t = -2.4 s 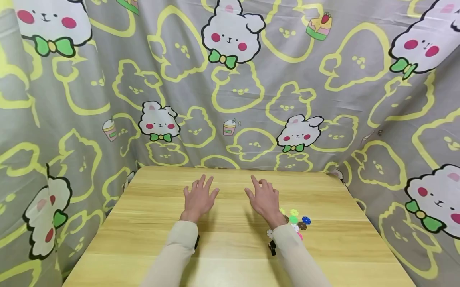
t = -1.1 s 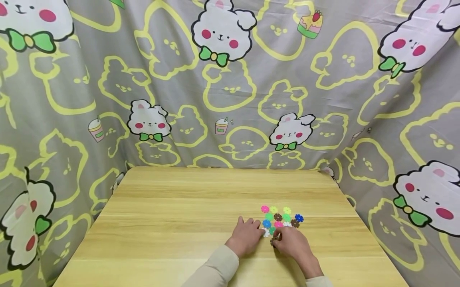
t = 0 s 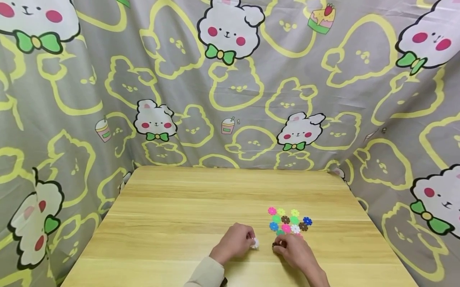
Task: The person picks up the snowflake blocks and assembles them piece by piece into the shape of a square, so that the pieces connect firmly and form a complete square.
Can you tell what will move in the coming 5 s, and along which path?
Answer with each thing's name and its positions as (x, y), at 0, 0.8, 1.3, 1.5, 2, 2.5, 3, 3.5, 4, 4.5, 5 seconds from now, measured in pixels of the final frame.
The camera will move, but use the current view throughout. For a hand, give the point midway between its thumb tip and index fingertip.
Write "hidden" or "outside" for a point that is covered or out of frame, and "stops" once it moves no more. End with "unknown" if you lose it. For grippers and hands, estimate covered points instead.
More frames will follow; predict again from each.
white snowflake block: (254, 243) (231, 230) (229, 232) (228, 232) (229, 233) (229, 234) (229, 238) (227, 235) (220, 233) stops
brown snowflake block: (276, 246) (247, 231) (239, 232) (238, 232) (237, 233) (237, 233) (237, 237) (234, 234) (228, 233) stops
left hand: (255, 244) (231, 229) (229, 231) (228, 230) (228, 232) (228, 233) (229, 237) (227, 234) (220, 232) stops
right hand: (274, 251) (248, 236) (239, 236) (237, 236) (237, 236) (236, 236) (237, 240) (234, 239) (250, 236) (273, 231) (280, 234)

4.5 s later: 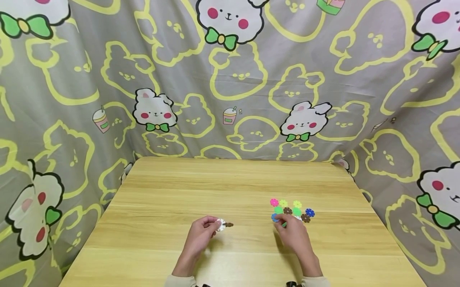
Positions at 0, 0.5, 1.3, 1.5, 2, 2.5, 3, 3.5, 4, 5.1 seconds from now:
teal green snowflake block: (284, 226) (281, 224) (282, 226) (283, 226) (272, 224) (250, 221) (241, 224) stops
right hand: (275, 223) (282, 225) (283, 229) (283, 229) (273, 220) (249, 221) (240, 224) stops

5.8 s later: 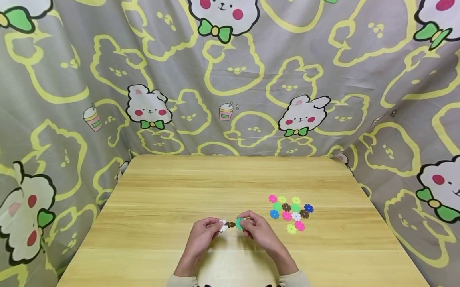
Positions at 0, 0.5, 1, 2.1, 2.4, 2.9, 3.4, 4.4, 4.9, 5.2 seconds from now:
white snowflake block: (224, 226) (223, 226) (225, 226) (224, 225) (222, 225) (217, 224) (216, 226) (211, 226) stops
brown snowflake block: (231, 225) (231, 225) (232, 225) (230, 224) (229, 224) (224, 223) (223, 225) (219, 225) stops
teal green snowflake block: (239, 224) (239, 224) (238, 224) (237, 224) (237, 224) (232, 221) (230, 224) (227, 223) stops
right hand: (239, 222) (239, 222) (238, 223) (237, 222) (242, 220) (279, 217) (290, 220) (290, 221) (291, 231) (294, 231)

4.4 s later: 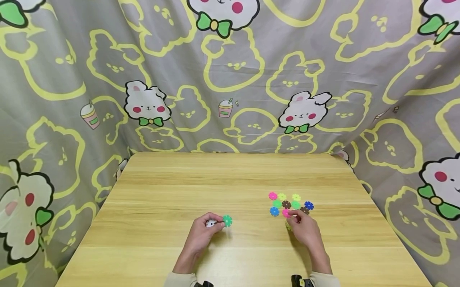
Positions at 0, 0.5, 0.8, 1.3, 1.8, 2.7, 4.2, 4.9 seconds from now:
yellow snowflake block: (288, 226) (290, 225) (293, 225) (286, 219) (255, 213) (239, 217) (236, 219) (233, 217)
right hand: (290, 219) (291, 228) (294, 229) (285, 220) (253, 216) (238, 222) (235, 224) (272, 213)

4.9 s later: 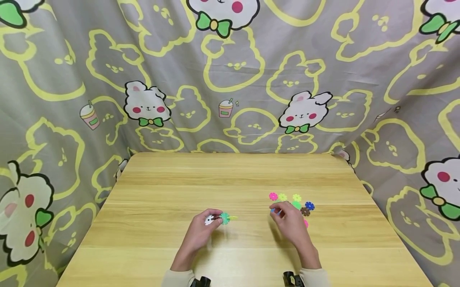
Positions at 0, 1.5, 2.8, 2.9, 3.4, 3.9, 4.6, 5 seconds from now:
white snowflake block: (210, 220) (210, 220) (211, 220) (211, 220) (212, 222) (212, 221) (214, 222) (224, 237)
brown snowflake block: (217, 218) (218, 219) (219, 219) (219, 219) (220, 220) (220, 221) (222, 220) (229, 230)
teal green snowflake block: (225, 218) (225, 219) (226, 219) (226, 219) (227, 219) (228, 220) (229, 219) (235, 224)
pink snowflake block: (306, 223) (304, 225) (255, 214) (251, 216) (245, 218) (243, 219) (244, 216) (244, 212)
right hand: (272, 214) (306, 225) (255, 214) (251, 215) (245, 217) (243, 218) (243, 214) (245, 210)

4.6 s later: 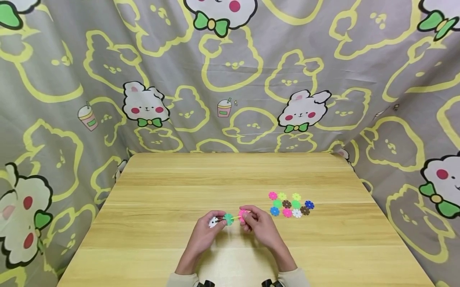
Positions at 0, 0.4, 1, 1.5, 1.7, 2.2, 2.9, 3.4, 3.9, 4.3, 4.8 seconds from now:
white snowflake block: (213, 222) (223, 237) (223, 252) (215, 246) stops
brown snowflake block: (221, 220) (228, 230) (226, 242) (217, 236) stops
teal green snowflake block: (229, 219) (234, 224) (230, 232) (219, 227) stops
yellow snowflake block: (236, 218) (239, 218) (231, 224) (220, 217) stops
pink snowflake block: (243, 216) (243, 212) (233, 216) (222, 209) stops
light blue snowflake block: (275, 211) (275, 211) (275, 211) (275, 211) (275, 211) (275, 211) (275, 212) (276, 213) (276, 213) (277, 213) (258, 205)
left hand: (226, 219) (226, 216) (233, 218) (221, 212) stops
right hand: (242, 214) (245, 210) (235, 214) (259, 207) (275, 206) (277, 214) (276, 214) (277, 217) (277, 216) (278, 216) (257, 209)

